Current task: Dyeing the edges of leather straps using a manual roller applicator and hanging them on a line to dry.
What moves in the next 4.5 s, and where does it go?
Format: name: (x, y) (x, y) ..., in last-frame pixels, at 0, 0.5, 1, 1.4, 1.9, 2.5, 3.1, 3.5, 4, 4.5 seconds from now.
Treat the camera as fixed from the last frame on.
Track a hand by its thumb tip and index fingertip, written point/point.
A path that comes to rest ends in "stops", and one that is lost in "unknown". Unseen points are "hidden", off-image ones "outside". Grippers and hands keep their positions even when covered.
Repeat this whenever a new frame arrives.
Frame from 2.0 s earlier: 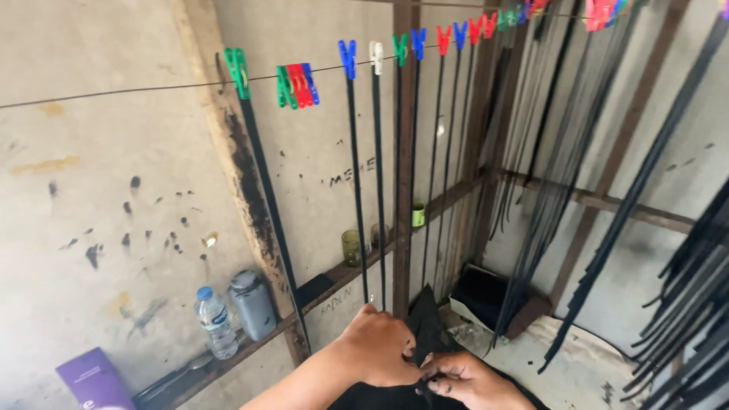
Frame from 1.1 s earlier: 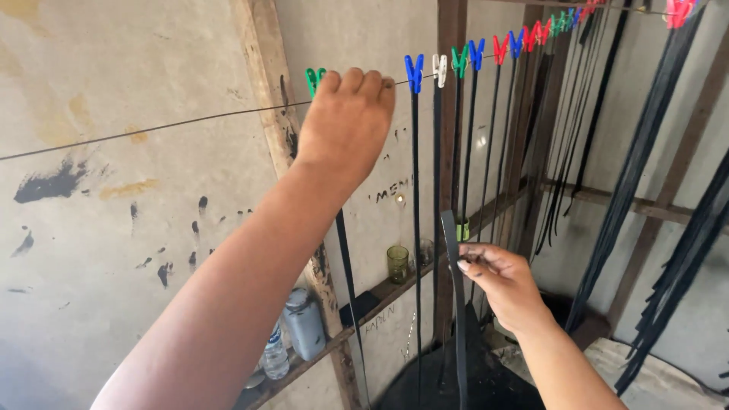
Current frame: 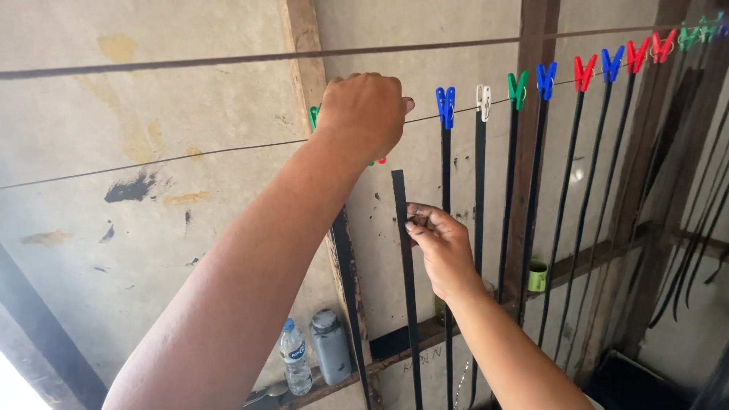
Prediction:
black leather strap: (409, 290) (401, 274) (405, 269) (407, 271) (406, 272) (411, 273) (417, 279) stops
bunch of red and green clothespins: (378, 161) (378, 161) (378, 161) (378, 161) (378, 161) (378, 161) (378, 161) (378, 161) (353, 162) (340, 159)
left hand: (406, 103)/(384, 115) (399, 96)/(383, 105) (400, 100)/(386, 106) (398, 104)/(388, 109) (400, 106)/(386, 109) (409, 99)/(387, 110) (410, 93)/(390, 110) (401, 79)/(380, 115) (367, 141)/(346, 137) (340, 137)/(320, 143)
right hand: (412, 226)/(407, 208) (408, 209)/(406, 191) (409, 197)/(407, 179) (408, 190)/(408, 171) (408, 190)/(407, 171) (412, 278)/(412, 255) (424, 343)/(428, 316) (426, 351)/(430, 323) (430, 358)/(433, 325) (434, 363)/(434, 332)

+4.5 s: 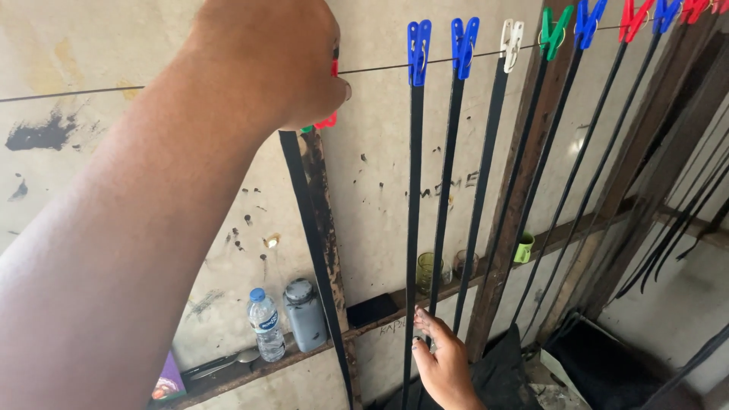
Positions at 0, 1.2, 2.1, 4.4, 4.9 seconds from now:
black leather strap: (411, 251) (409, 246) (430, 227) hidden hidden
bunch of red and green clothespins: (323, 114) (318, 100) (318, 100) hidden hidden
left hand: (324, 82)/(298, 89) (273, 57)/(252, 38) unknown
right hand: (418, 340)/(419, 308) (421, 377)/(415, 349) outside unknown

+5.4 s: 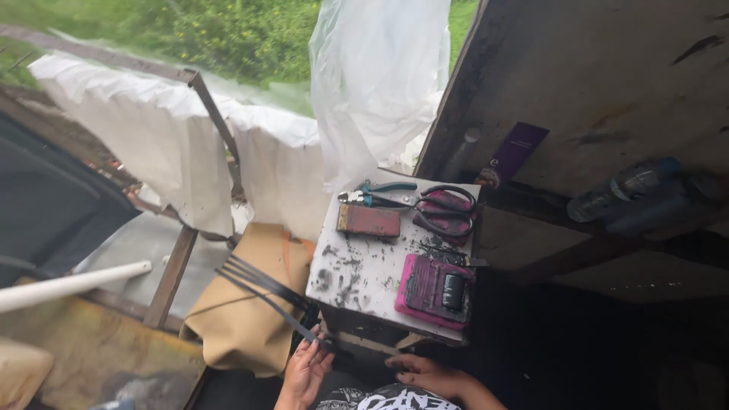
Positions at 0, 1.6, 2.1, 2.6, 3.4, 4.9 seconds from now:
black leather strap: (298, 327) (339, 329) (313, 332) (381, 367) (437, 325) (410, 256)
left hand: (315, 341)/(316, 328) (162, 299)/(170, 285) (147, 316)/(139, 302) (172, 333)/(136, 350) (415, 337)/(428, 330) (360, 249)/(361, 240)

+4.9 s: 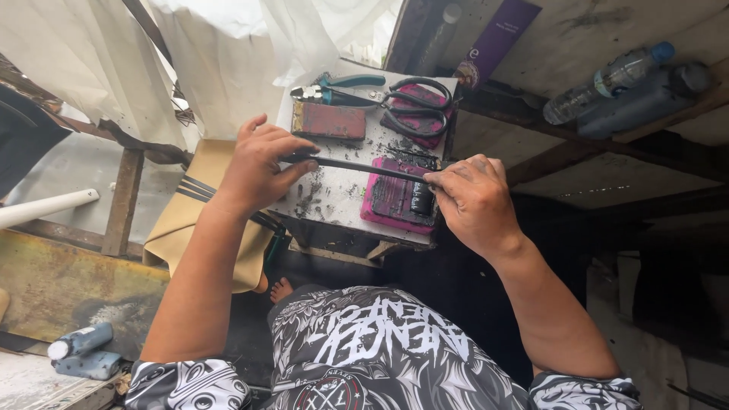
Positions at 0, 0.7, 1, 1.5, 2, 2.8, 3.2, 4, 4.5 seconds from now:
black leather strap: (370, 170) (358, 172) (378, 179) (440, 194) (476, 203) (426, 184) (374, 176) (458, 192) (478, 201)
left hand: (315, 164)/(315, 153) (304, 153)/(301, 153) (327, 162)/(322, 164) (380, 175)/(383, 177) (420, 188)/(423, 188) (392, 181)/(397, 170) (323, 170)/(324, 160) (399, 180)/(401, 178) (437, 185)/(433, 180)
right hand: (437, 180)/(428, 181) (424, 187)/(415, 189) (446, 190)/(437, 192) (505, 206)/(493, 207) (541, 221)/(530, 218) (468, 193)/(458, 188) (436, 187)/(427, 189) (512, 204)/(503, 203) (531, 214)/(523, 210)

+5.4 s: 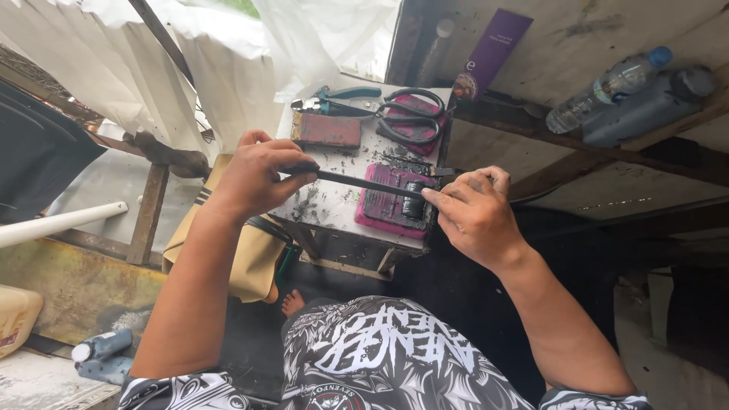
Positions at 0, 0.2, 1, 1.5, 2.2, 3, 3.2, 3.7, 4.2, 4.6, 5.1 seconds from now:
black leather strap: (367, 184) (365, 182) (450, 206) (461, 205) (367, 190) (474, 215) (479, 223) (472, 226) (398, 197) (371, 192) (414, 201)
left hand: (314, 177)/(315, 167) (312, 174)/(313, 169) (393, 192)/(391, 193) (405, 184)/(404, 184) (313, 170)/(307, 173) (420, 200)/(417, 199) (429, 205)/(424, 199) (454, 214)/(449, 206) (342, 184)/(345, 171) (316, 180)/(316, 174) (360, 184)/(357, 187)
right hand: (442, 201)/(426, 197) (438, 201)/(422, 196) (520, 223)/(504, 219) (526, 228)/(513, 224) (440, 206)/(425, 200) (545, 236)/(531, 235) (545, 243)/(534, 238) (527, 238)/(506, 231) (473, 217)/(459, 210) (443, 209)/(426, 203) (488, 217)/(469, 214)

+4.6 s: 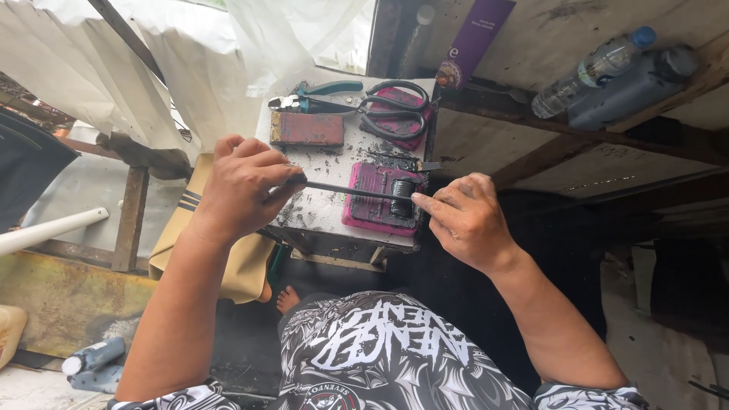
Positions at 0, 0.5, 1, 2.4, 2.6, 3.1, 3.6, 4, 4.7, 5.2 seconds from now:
black leather strap: (359, 192) (403, 199) (457, 209) (355, 180) (368, 185) (442, 197) (465, 205) (456, 205) (363, 181) (402, 190)
left hand: (300, 183)/(300, 176) (346, 185)/(343, 188) (401, 200)/(397, 199) (296, 172)/(297, 166) (310, 176)/(309, 175) (383, 187)/(378, 189) (413, 191)/(411, 184) (427, 193)/(425, 184) (304, 173)/(305, 165) (345, 178)/(344, 180)
right hand: (433, 205)/(416, 201) (478, 211)/(459, 209) (525, 223)/(511, 218) (430, 194)/(415, 189) (445, 195)/(428, 193) (516, 212)/(500, 210) (530, 221)/(520, 213) (504, 213)/(484, 203) (439, 198)/(420, 193) (476, 205)/(458, 200)

